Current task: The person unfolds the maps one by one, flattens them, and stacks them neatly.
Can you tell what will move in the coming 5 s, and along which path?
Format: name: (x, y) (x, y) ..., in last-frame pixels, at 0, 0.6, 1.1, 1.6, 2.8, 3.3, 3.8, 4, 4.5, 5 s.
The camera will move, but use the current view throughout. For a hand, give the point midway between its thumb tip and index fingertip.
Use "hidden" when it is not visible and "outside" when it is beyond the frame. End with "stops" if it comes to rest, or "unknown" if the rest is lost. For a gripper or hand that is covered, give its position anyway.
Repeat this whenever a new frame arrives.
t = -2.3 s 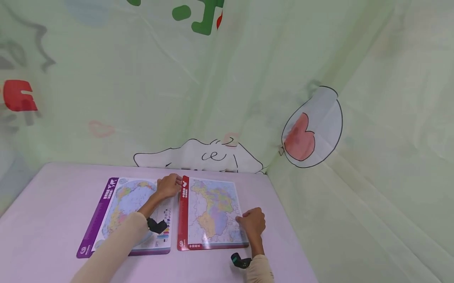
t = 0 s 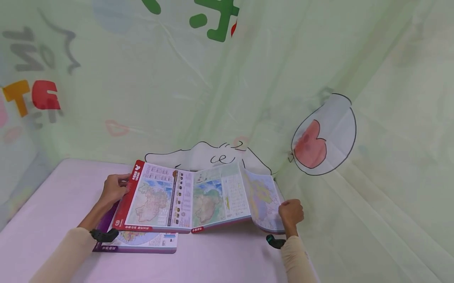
purple-edged folding world map: (138, 240) (138, 240) (138, 240) (138, 240) (138, 240) (138, 240) (138, 240) (141, 247) (133, 247) (135, 261)
left hand: (141, 181) (134, 181) (133, 181) (130, 183) (129, 198) (117, 209) (118, 242) (116, 241) (106, 241) (96, 261)
right hand: (294, 206) (297, 209) (296, 212) (259, 199) (228, 217) (219, 221) (191, 244) (191, 247) (188, 247) (197, 259)

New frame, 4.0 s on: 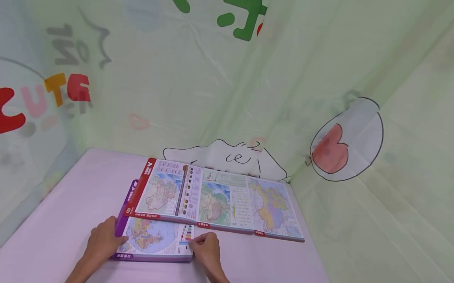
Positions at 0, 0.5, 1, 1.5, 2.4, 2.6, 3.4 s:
purple-edged folding world map: (156, 236) (149, 236) (151, 249) (164, 247) (189, 196) (190, 196) (210, 193)
left hand: (133, 229) (124, 228) (116, 245) (122, 244) (164, 195) (167, 194) (159, 191)
right hand: (202, 241) (200, 241) (208, 253) (226, 245) (233, 205) (234, 204) (275, 205)

